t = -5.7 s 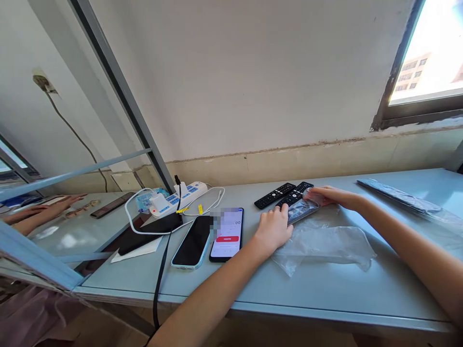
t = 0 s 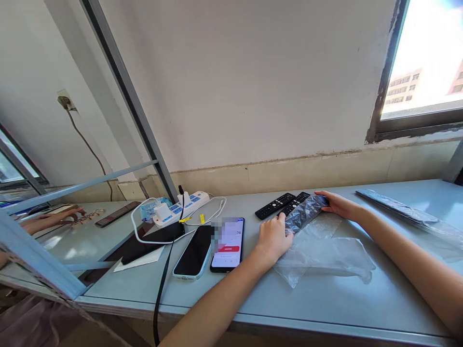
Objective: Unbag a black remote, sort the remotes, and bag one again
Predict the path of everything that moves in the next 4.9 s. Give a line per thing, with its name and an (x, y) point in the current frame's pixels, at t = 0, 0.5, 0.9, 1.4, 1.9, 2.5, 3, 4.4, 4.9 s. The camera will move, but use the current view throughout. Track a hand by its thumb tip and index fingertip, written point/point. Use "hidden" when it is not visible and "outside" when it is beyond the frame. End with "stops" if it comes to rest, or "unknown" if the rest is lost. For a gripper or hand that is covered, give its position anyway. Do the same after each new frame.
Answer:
black remote control: (304, 212) (302, 207) (309, 205) (316, 205) stops
left hand: (287, 233)/(283, 221) (282, 219)/(283, 217) (281, 219)/(285, 219) (282, 219)/(285, 225) (282, 219)/(284, 225) (284, 221)/(285, 228) (287, 226)/(287, 232) (289, 229)/(288, 232) (291, 230)/(288, 232)

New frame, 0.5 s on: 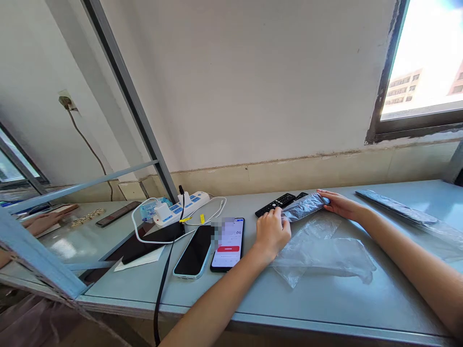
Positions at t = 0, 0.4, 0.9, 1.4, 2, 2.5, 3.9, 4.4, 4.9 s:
black remote control: (302, 207) (309, 205) (316, 205) (319, 203) (322, 204) (322, 205) (319, 206) stops
left hand: (282, 220)/(283, 217) (281, 219)/(285, 219) (282, 219)/(285, 225) (282, 219)/(284, 225) (284, 221)/(285, 228) (287, 226)/(287, 232) (289, 229)/(288, 232) stops

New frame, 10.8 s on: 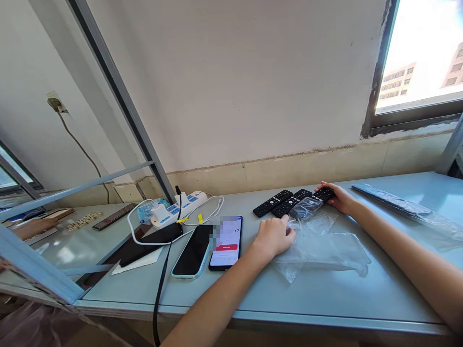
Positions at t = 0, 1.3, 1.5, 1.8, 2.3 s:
black remote control: (313, 203) (329, 172) (324, 179) (310, 182) (322, 180)
clear plastic bag: (305, 211) (318, 202) (343, 234) (338, 232) (330, 219)
left hand: (290, 230)/(285, 227) (288, 224)/(294, 226) (289, 231)/(306, 213) (286, 231)/(296, 227) (291, 228)/(290, 225)
right hand: (317, 186)/(320, 185) (337, 175)/(346, 172) (332, 175)/(336, 171) (321, 173)/(320, 169) (330, 180)/(330, 175)

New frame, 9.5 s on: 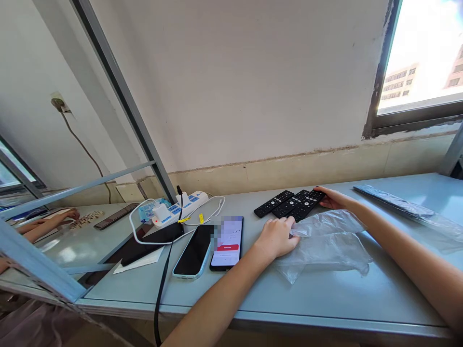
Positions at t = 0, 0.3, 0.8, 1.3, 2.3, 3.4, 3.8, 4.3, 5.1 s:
clear plastic bag: (328, 223) (328, 223) (327, 223) (328, 223) (327, 223) (325, 226) (324, 226) (317, 229) (322, 227)

